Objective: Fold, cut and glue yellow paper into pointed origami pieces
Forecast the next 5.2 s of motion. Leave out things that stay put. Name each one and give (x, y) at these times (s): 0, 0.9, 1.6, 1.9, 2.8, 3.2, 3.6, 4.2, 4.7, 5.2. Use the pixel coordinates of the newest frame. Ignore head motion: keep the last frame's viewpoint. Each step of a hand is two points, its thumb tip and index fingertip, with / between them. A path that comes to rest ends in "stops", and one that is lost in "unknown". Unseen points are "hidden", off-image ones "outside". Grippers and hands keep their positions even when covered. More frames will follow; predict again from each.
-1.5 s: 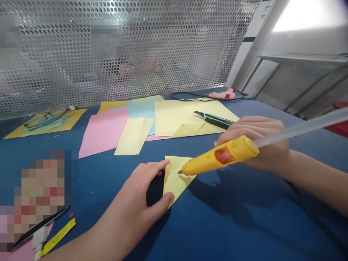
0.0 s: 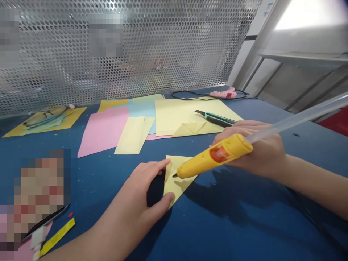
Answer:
yellow hot glue gun: (219, 154) (218, 145) (225, 148) (227, 149) (230, 136) (231, 137) (228, 159) (223, 161) (225, 161) (226, 156)
right hand: (213, 155)/(217, 145) (213, 145)/(219, 138) (220, 153)/(224, 140) (224, 153)/(225, 141) (221, 136)/(230, 132) (221, 138)/(229, 131) (229, 153)/(226, 147) (226, 152)/(224, 148) (228, 155)/(224, 146) (226, 154)/(226, 143)

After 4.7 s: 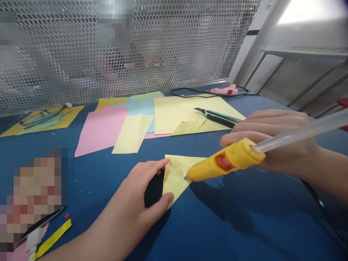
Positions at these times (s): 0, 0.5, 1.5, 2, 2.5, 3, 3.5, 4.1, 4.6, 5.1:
yellow hot glue gun: (226, 160) (227, 155) (223, 117) (243, 91) (250, 100) (257, 109) stops
folded yellow paper triangle: (179, 174) (180, 174) (181, 174) (185, 175) (189, 179) (187, 180) (188, 179) (187, 179) (186, 178) (185, 177)
left hand: (169, 188)/(170, 161) (168, 188)/(170, 162) (166, 187)/(172, 163) (164, 188)/(175, 163) (161, 187)/(171, 163) (162, 185)/(166, 181) (162, 189)/(179, 184) (164, 190)/(184, 181) (154, 201)/(180, 186) (157, 202)/(183, 185)
right hand: (229, 155)/(224, 144) (227, 153)/(227, 141) (223, 131)/(232, 127) (237, 103)/(240, 107) unknown

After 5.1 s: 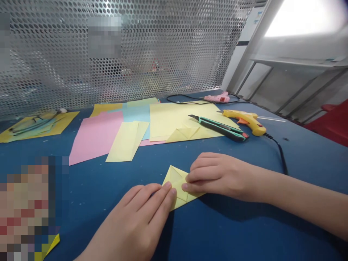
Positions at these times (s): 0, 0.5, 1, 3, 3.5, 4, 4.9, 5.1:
yellow hot glue gun: (246, 118) (246, 118) (246, 118) (246, 118) (244, 116) (258, 108) (272, 106) (272, 106)
folded yellow paper triangle: (178, 186) (176, 183) (175, 183) hidden (185, 199) (172, 188) (163, 177) (157, 180)
left hand: (150, 213)/(176, 195) (161, 213)/(183, 198) (166, 215)/(187, 198) unknown
right hand: (194, 189)/(185, 191) (195, 194)/(183, 197) (198, 190)/(184, 200) (211, 133)/(214, 109) (241, 118)/(245, 114) (246, 107)/(247, 104) (196, 130)/(195, 122) (188, 139)/(187, 132)

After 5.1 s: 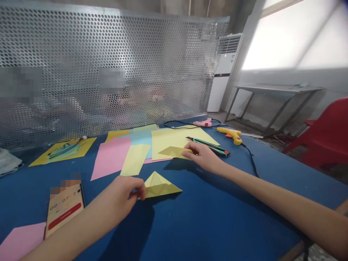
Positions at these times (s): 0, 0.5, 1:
folded yellow paper triangle: (158, 186) (160, 188) (124, 171)
pointed yellow origami piece: (175, 152) (164, 197) (131, 163)
left hand: (147, 193)/(144, 197) (146, 200)/(142, 201) (123, 169)/(120, 161)
right hand: (180, 157)/(179, 152) (171, 162)/(168, 159) (178, 151)/(178, 146)

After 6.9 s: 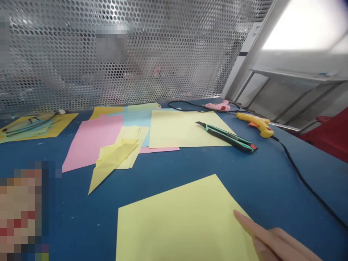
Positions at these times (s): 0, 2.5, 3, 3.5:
square yellow paper sheet: hidden (188, 254) (198, 260) outside

